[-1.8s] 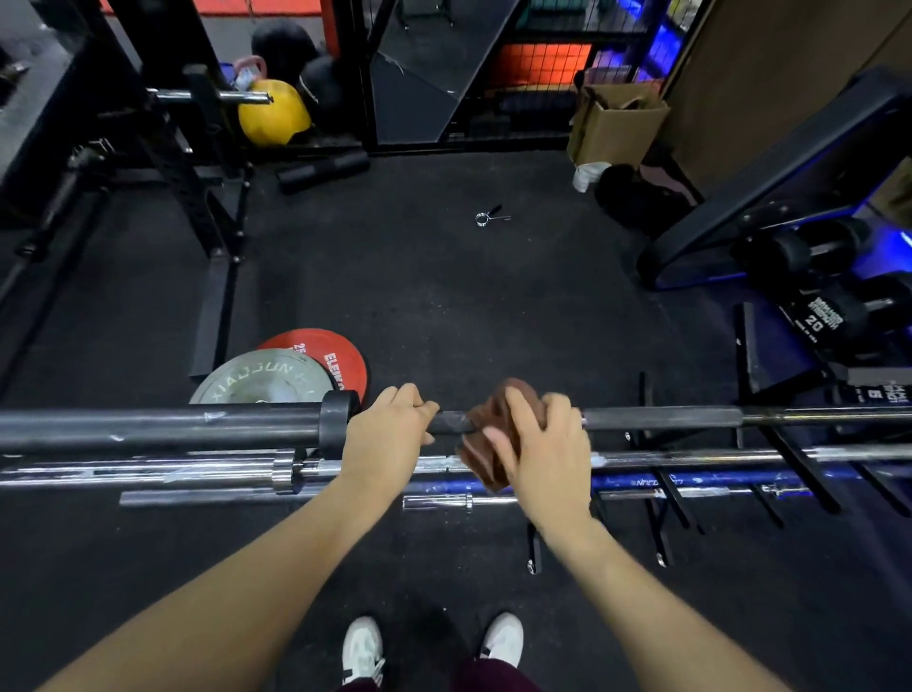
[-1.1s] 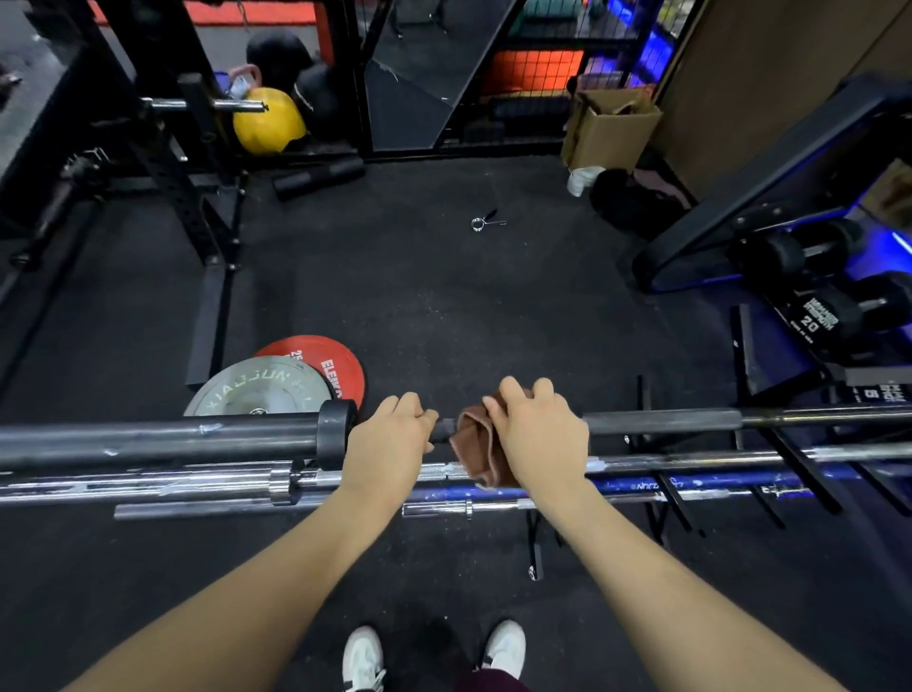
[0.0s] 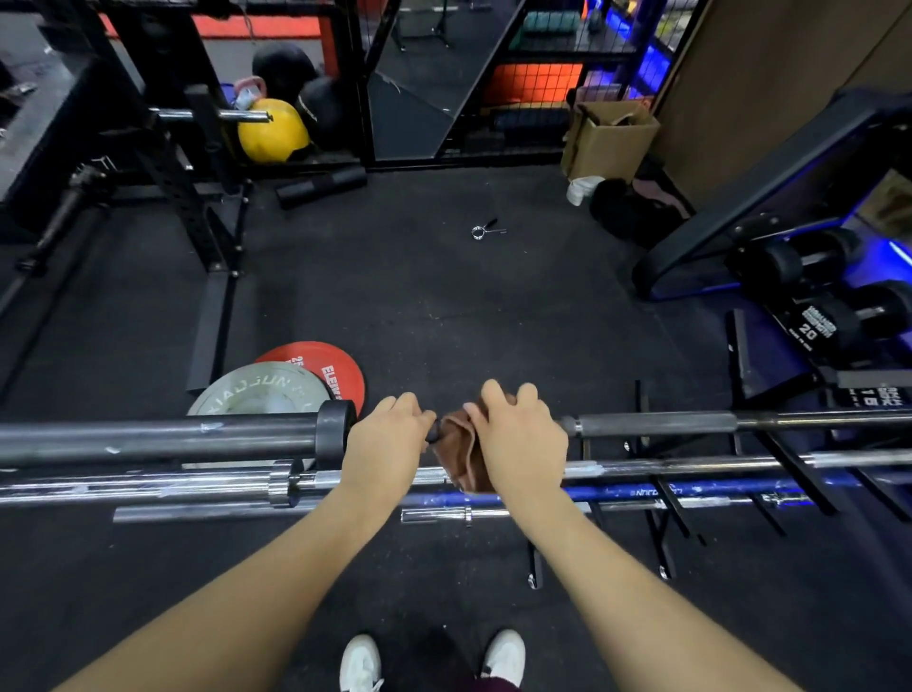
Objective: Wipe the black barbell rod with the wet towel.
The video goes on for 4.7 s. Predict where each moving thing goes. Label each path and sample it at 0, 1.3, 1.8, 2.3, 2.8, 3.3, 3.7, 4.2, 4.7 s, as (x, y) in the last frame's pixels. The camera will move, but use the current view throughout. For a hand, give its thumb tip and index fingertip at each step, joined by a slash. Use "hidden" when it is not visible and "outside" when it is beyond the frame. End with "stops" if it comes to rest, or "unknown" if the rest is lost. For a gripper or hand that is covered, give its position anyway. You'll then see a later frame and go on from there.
brown towel: (467, 448) (437, 438) (423, 445) (432, 477) (439, 466) (429, 459) (429, 439) (419, 425) (403, 430)
left hand: (410, 476)/(418, 449) (375, 487)/(381, 448) (371, 486)/(374, 452) (386, 451)/(387, 417) (399, 426)/(404, 394) (391, 439)/(395, 406) (390, 457)/(392, 426) (363, 478)/(362, 417) (361, 464)/(360, 421)
right hand: (474, 408)/(498, 394) (443, 380)/(463, 371) (431, 396)/(450, 384) (430, 472)/(446, 448) (442, 450)/(460, 434) (435, 443)/(453, 424) (436, 402)/(454, 395) (391, 441)/(410, 417) (388, 420)/(406, 418)

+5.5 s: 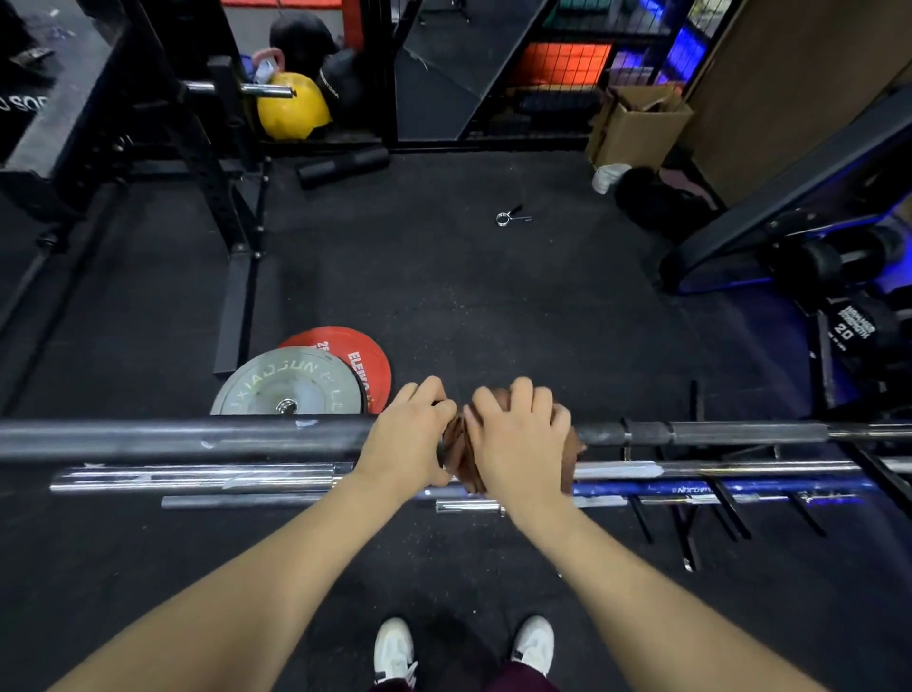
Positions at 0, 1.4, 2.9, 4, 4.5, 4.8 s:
brown towel: (499, 442) (530, 436) (501, 432) (586, 427) (591, 427) (577, 438)
left hand: (454, 460)/(449, 422) (447, 470)/(446, 422) (450, 468)/(444, 421) (513, 457)/(507, 429) (510, 437)/(505, 413) (499, 470)/(501, 439)
right hand: (484, 409)/(493, 407) (530, 404)/(541, 402) (511, 412)/(523, 404) (564, 414)/(578, 407) (573, 439)/(586, 411) (559, 373)/(570, 384)

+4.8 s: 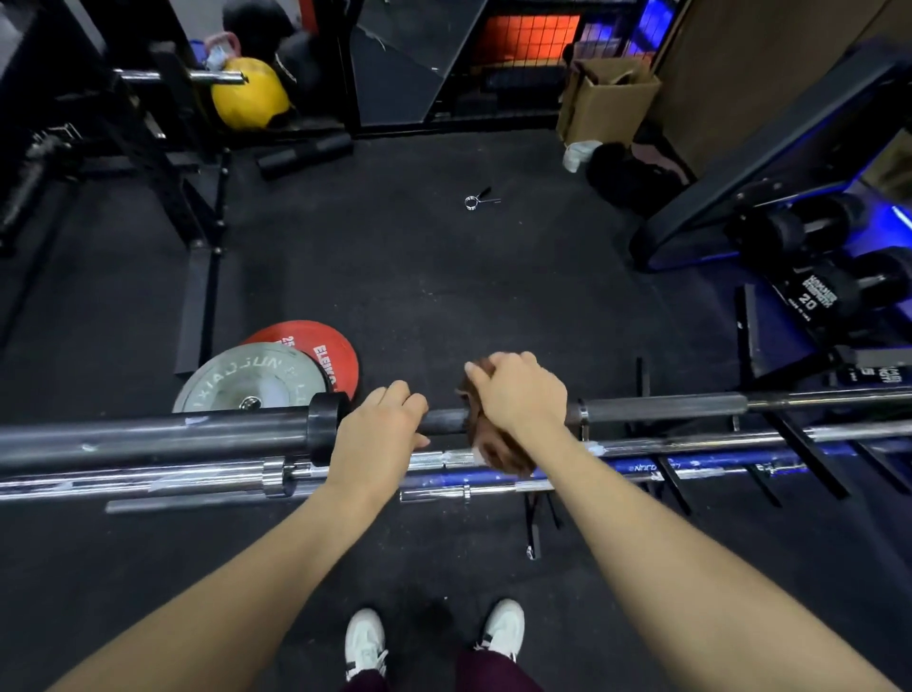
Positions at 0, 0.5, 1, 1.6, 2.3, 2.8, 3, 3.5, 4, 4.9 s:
brown towel: (496, 425) (483, 443) (479, 426) (478, 441) (501, 417) (466, 419) (453, 417) (439, 414) (426, 424) (445, 428)
left hand: (413, 461)/(411, 430) (415, 461)/(411, 434) (422, 446)/(417, 420) (420, 453)/(417, 421) (528, 436)/(494, 391) (492, 421)/(471, 388) (475, 417)/(440, 405) (470, 398)/(435, 397) (453, 348)/(427, 372) (472, 385)/(435, 403)
right hand: (473, 359)/(490, 369) (464, 379)/(479, 386) (454, 392)/(466, 400) (442, 384)/(455, 402) (545, 379)/(526, 372) (523, 402)/(534, 427) (528, 400)/(534, 423) (517, 397)/(527, 412) stops

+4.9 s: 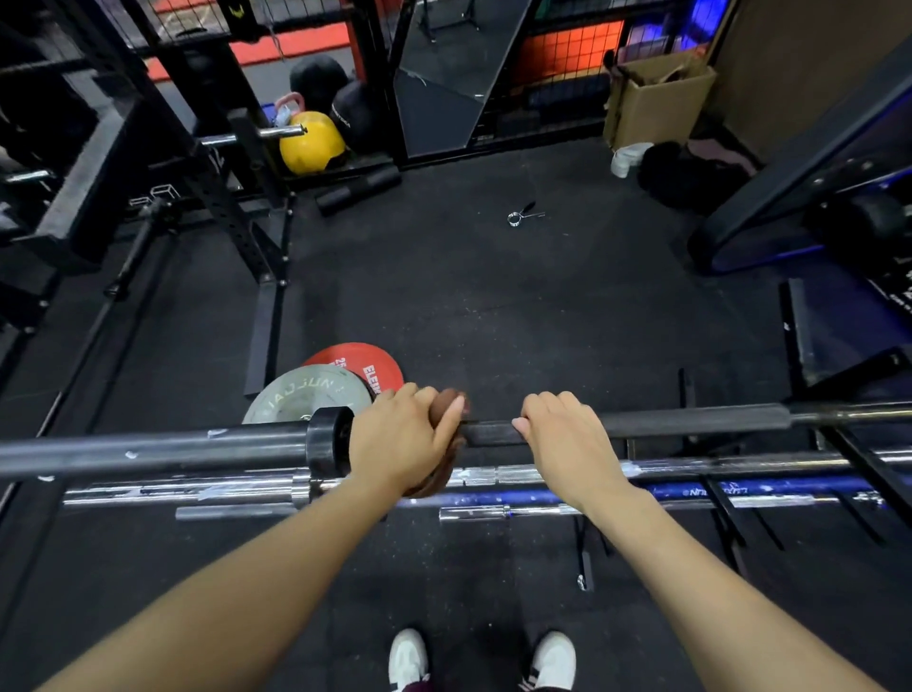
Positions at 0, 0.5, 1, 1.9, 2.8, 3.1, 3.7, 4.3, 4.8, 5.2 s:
brown towel: (437, 442) (482, 418) (509, 422) (500, 420) (379, 450) (324, 408) (268, 436) (283, 433) (283, 431) (274, 431)
left hand: (462, 398)/(430, 417) (508, 430)/(471, 405) (547, 427)/(506, 411) (525, 457)/(519, 416) (368, 461)/(405, 443) (321, 424)/(337, 380) (328, 459)/(322, 391) (308, 472)/(321, 419) (316, 436)/(320, 398) (314, 427)/(320, 409)
right hand: (518, 408)/(531, 425) (564, 431)/(564, 406) (563, 437)/(566, 417) (563, 429)/(560, 402) (464, 458)/(478, 423) (425, 425)/(432, 395) (364, 436)/(374, 415) (342, 449)/(346, 411) (339, 444)/(350, 408) (330, 446)/(341, 410)

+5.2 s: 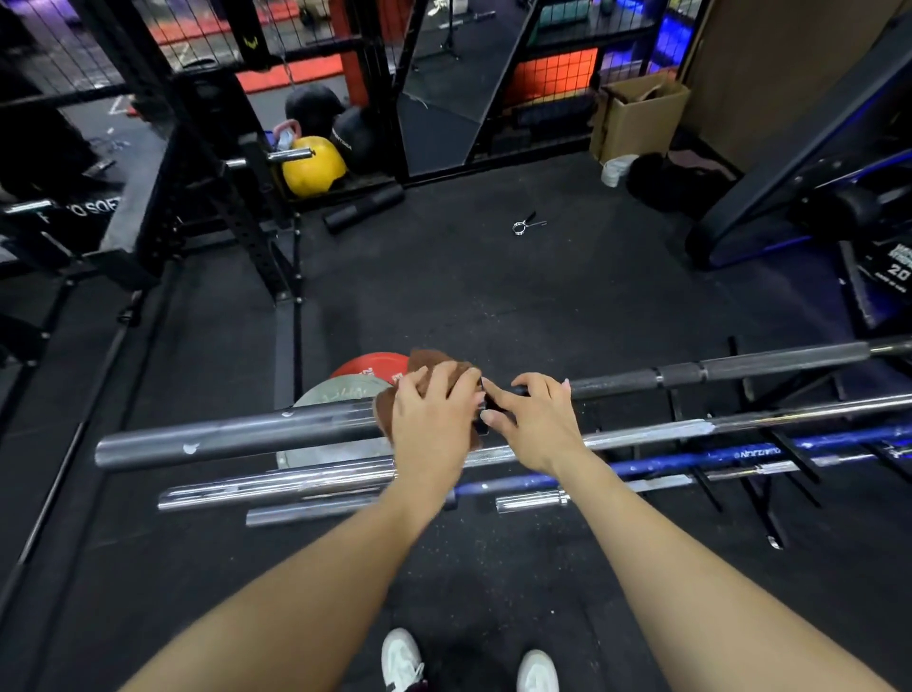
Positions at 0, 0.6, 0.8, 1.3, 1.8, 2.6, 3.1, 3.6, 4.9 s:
brown towel: (425, 397) (430, 401) (424, 407) (412, 404) (267, 425) (253, 427) (207, 429) (224, 434) (82, 486)
left hand: (466, 389)/(460, 376) (453, 398)/(451, 370) (429, 405)/(431, 383) (439, 403)/(438, 393) (271, 405)/(285, 404) (299, 404)/(302, 415) (211, 411)/(215, 422) (266, 417)/(264, 423) (61, 468)/(51, 466)
right hand: (484, 404)/(480, 375) (483, 393)/(486, 365) (478, 385)/(486, 358) (475, 384)/(483, 357) (446, 391)/(453, 364) (355, 445)/(350, 415) (330, 433)/(341, 396) (322, 443)/(308, 422) (317, 435)/(298, 398)

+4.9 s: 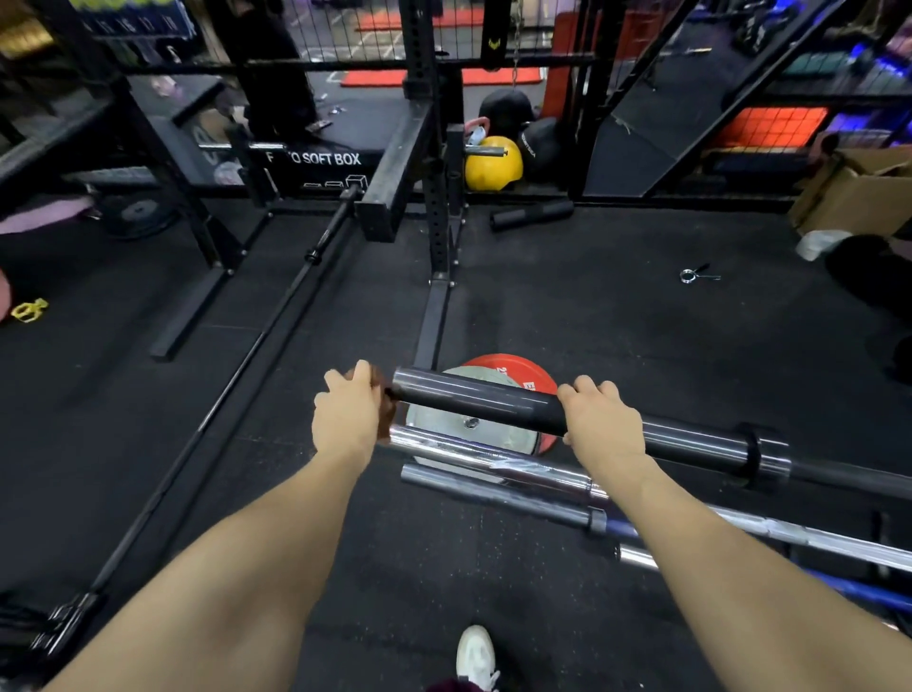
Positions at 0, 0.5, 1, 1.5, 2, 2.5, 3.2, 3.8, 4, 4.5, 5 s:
brown towel: (376, 404) (543, 403) (639, 420) (684, 432) (674, 429) (684, 432) (636, 424) (481, 388) (459, 384) (417, 375) (401, 379)
left hand: (370, 384)/(358, 379) (554, 385)/(533, 366) (657, 419)/(642, 391) (740, 438)/(730, 411) (718, 436)/(707, 414) (730, 442)/(721, 425) (681, 431)/(671, 419) (513, 380)/(509, 376) (491, 377)/(488, 373) (426, 358)/(425, 358) (392, 352)/(384, 353)
right hand: (579, 433)/(569, 392) (700, 469)/(705, 422) (754, 483)/(761, 426) (759, 479)/(752, 417) (760, 474)/(749, 411) (763, 476)/(751, 419) (720, 465)/(704, 405) (572, 425)/(565, 380) (548, 420)/(541, 374) (538, 410)/(523, 365) (530, 420)/(526, 372)

